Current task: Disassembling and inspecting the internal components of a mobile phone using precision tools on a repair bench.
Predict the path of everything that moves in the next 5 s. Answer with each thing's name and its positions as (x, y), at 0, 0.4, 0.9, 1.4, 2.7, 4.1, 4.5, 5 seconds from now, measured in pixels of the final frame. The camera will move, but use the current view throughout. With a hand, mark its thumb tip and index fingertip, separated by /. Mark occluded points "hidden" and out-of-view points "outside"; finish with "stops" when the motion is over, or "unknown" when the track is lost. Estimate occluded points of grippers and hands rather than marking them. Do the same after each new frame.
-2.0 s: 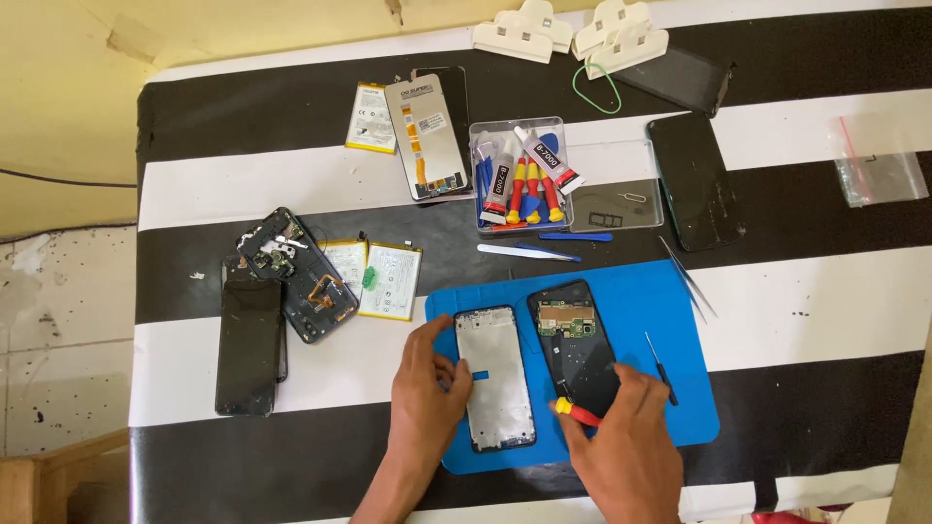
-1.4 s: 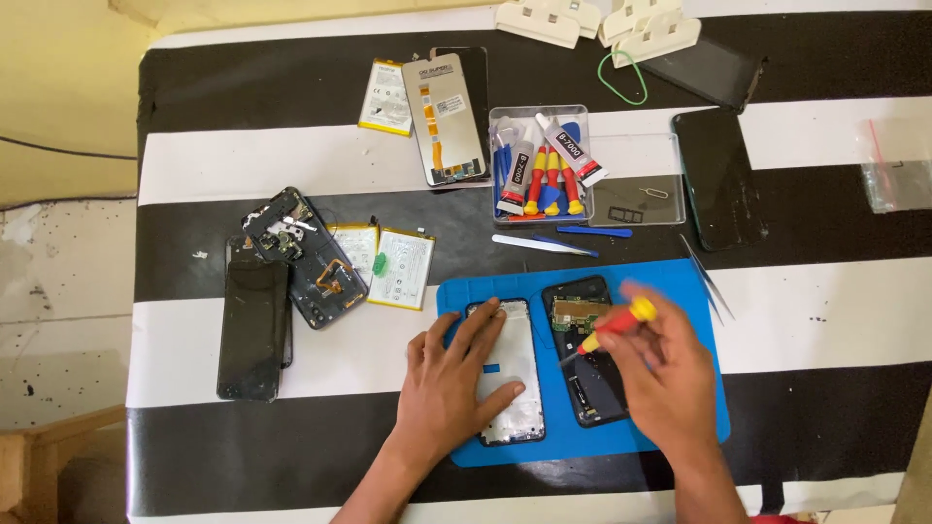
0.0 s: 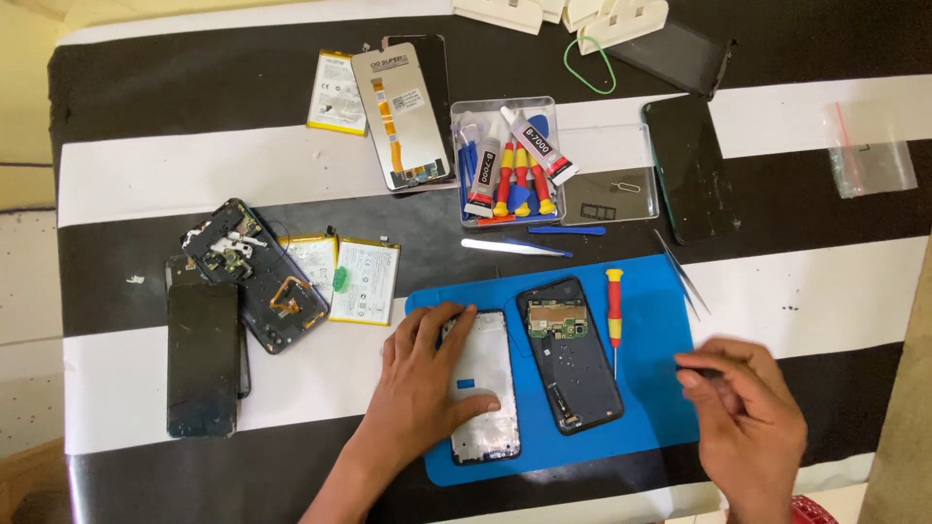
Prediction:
thin black screwdriver: (699, 371) (526, 300) (511, 299) (511, 298) (487, 307) (502, 301) stops
right hand: (684, 374)/(681, 356) (525, 313)/(522, 280) (511, 299)/(514, 270) (506, 303)/(510, 270) (489, 298)/(481, 280) (503, 309)/(496, 298) stops

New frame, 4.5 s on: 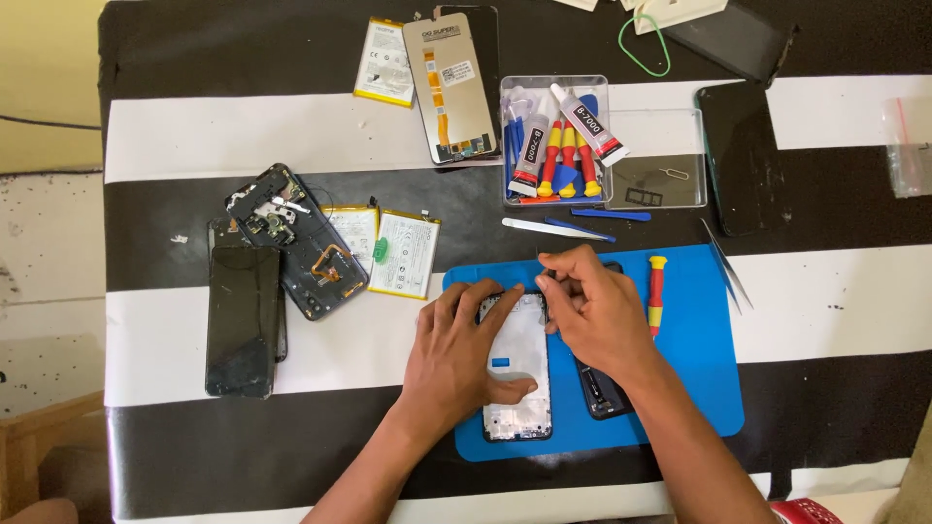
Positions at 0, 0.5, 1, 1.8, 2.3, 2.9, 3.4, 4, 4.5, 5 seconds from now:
thin black screwdriver: (548, 277) (546, 278) (550, 278) (548, 283) (542, 283) (574, 297) (548, 268) (549, 268) (535, 279) (548, 282)
left hand: (533, 386)/(516, 293) (533, 385)/(517, 292) (534, 387)/(516, 294) (534, 387)/(519, 292) (534, 386)/(517, 292) (517, 356)/(502, 271) (531, 348)/(527, 281) (531, 345)/(530, 283) (531, 343)/(524, 291) (532, 342)/(530, 283)
right hand: (544, 281)/(543, 269) (543, 285)/(540, 271) (548, 286)/(544, 270) (549, 288)/(545, 272) (544, 291)/(539, 274) (584, 285)/(591, 262) (543, 271)/(544, 259) (545, 273)/(544, 257) (531, 286)/(529, 274) (545, 290)/(543, 278)

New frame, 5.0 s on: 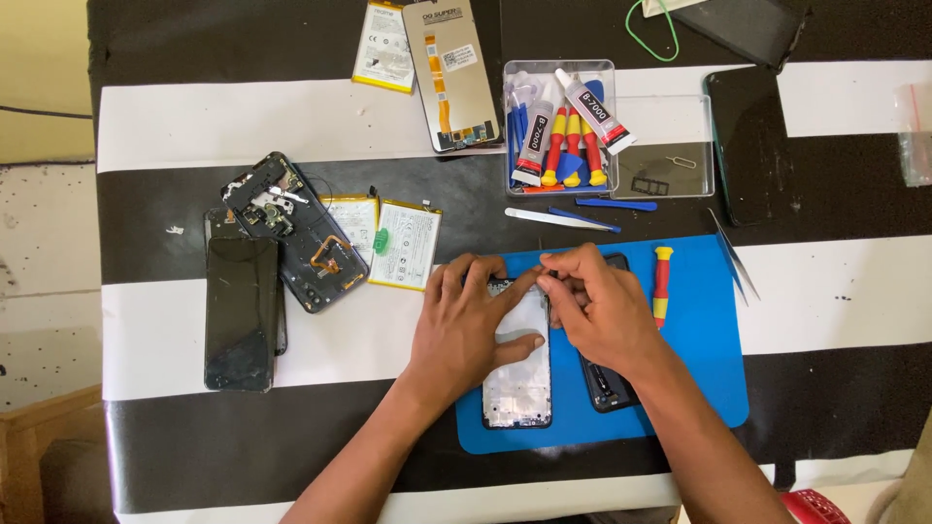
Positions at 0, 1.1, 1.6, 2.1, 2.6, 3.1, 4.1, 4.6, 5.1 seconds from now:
silver phone midframe with black rim: (515, 352) (517, 352) (517, 353) (517, 353) (515, 353) (501, 334) (515, 321) (559, 308) (540, 323)
thin black screwdriver: (550, 274) (557, 268) (551, 277) (554, 270) (573, 280) (593, 309) (560, 263) (628, 252) (571, 285)
left hand: (535, 335)/(532, 275) (535, 336)/(532, 275) (533, 337)/(533, 275) (535, 336)/(533, 275) (530, 341)/(523, 269) (479, 308)/(439, 293) (483, 314)/(491, 289) (524, 294)/(537, 269) (512, 305)/(529, 286)
right hand: (548, 282)/(546, 270) (552, 275)/(552, 259) (546, 285)/(540, 272) (548, 277)/(546, 261) (575, 277)/(574, 255) (603, 305)/(623, 289) (564, 261)/(596, 248) (640, 254)/(682, 231) (580, 284)/(611, 267)

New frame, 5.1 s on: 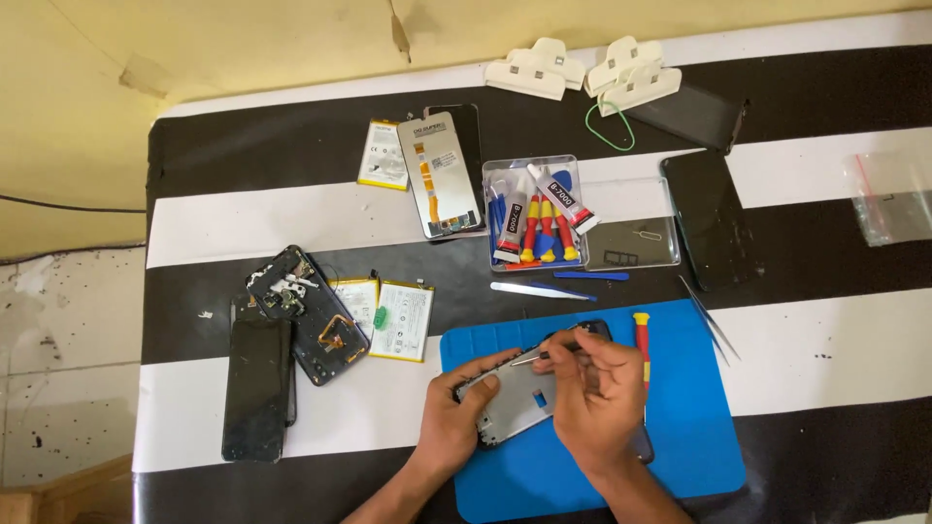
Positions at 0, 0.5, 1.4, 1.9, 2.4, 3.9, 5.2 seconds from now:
silver phone midframe with black rim: (524, 390) (523, 386) (524, 384) (523, 382) (525, 382) (536, 372) (521, 391)
thin black screwdriver: (545, 355) (551, 347) (547, 343) (543, 343) (533, 354) hidden (668, 405)
left hand: (496, 373)/(515, 354) (487, 373)/(515, 351) (485, 369)/(515, 344) (485, 368)/(514, 341) (489, 372)/(515, 343) (502, 393)/(517, 348) (470, 384)/(500, 352)
right hand: (554, 354)/(579, 338) (560, 347)/(589, 339) (560, 336)/(583, 331) (559, 338)/(579, 332) (541, 349)/(565, 345) (515, 378)/(524, 376) (713, 347)/(726, 334)

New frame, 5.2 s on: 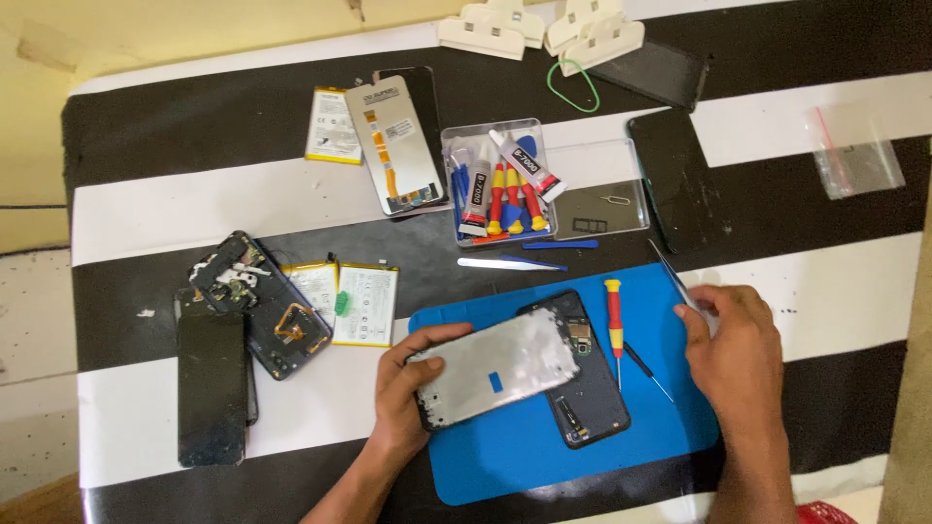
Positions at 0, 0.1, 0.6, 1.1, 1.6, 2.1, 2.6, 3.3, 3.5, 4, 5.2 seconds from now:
metal tweezers: (680, 284) (685, 292) (482, 385) (575, 349) (518, 401) (510, 406) (509, 402) (508, 402) (513, 398) stops
left hand: (439, 365)/(469, 330) (442, 364)/(470, 330) (448, 360)/(470, 325) (457, 367)/(481, 338) stops
right hand: (682, 310)/(694, 295) (702, 312)/(708, 297) (504, 418)/(510, 398) (528, 373)/(534, 359) (478, 386)/(495, 371) (470, 378)/(490, 384) (472, 373)/(489, 380) (473, 374)/(487, 376) (475, 370)/(490, 374) (474, 365)/(489, 373) (472, 363)/(489, 372)

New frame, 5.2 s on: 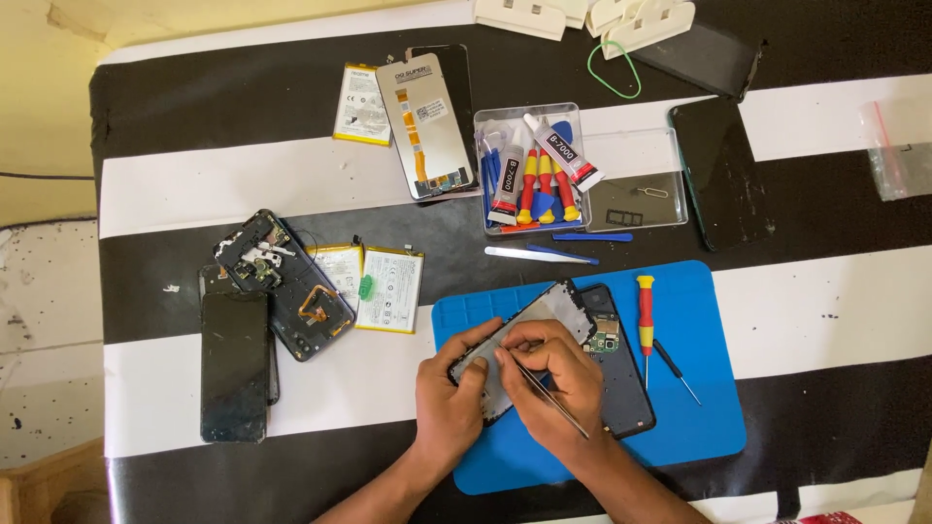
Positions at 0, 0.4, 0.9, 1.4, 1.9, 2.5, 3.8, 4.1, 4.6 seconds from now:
silver phone midframe with black rim: (521, 349) (522, 349) (521, 349) (521, 349) (523, 349) (521, 349) (525, 356) (527, 379) (525, 370)
metal tweezers: (546, 393) (547, 394) (547, 391) (546, 388) (550, 389) (553, 382) (557, 369) (583, 369) (634, 344)
left hand: (479, 359)/(499, 322) (478, 362)/(498, 323) (476, 360)/(497, 322) (477, 359)/(498, 323) (479, 359)/(500, 323) (477, 360)/(498, 321) (483, 358)/(505, 323) (487, 361)/(512, 332) (472, 371)/(512, 304)
right hand: (498, 356)/(516, 367) (499, 359)/(517, 368) (497, 358)/(514, 367) (496, 358)/(514, 365) (500, 352)/(514, 364) (497, 354)/(514, 363) (504, 364)/(509, 340) (523, 372)/(529, 352) (575, 348)/(577, 330)

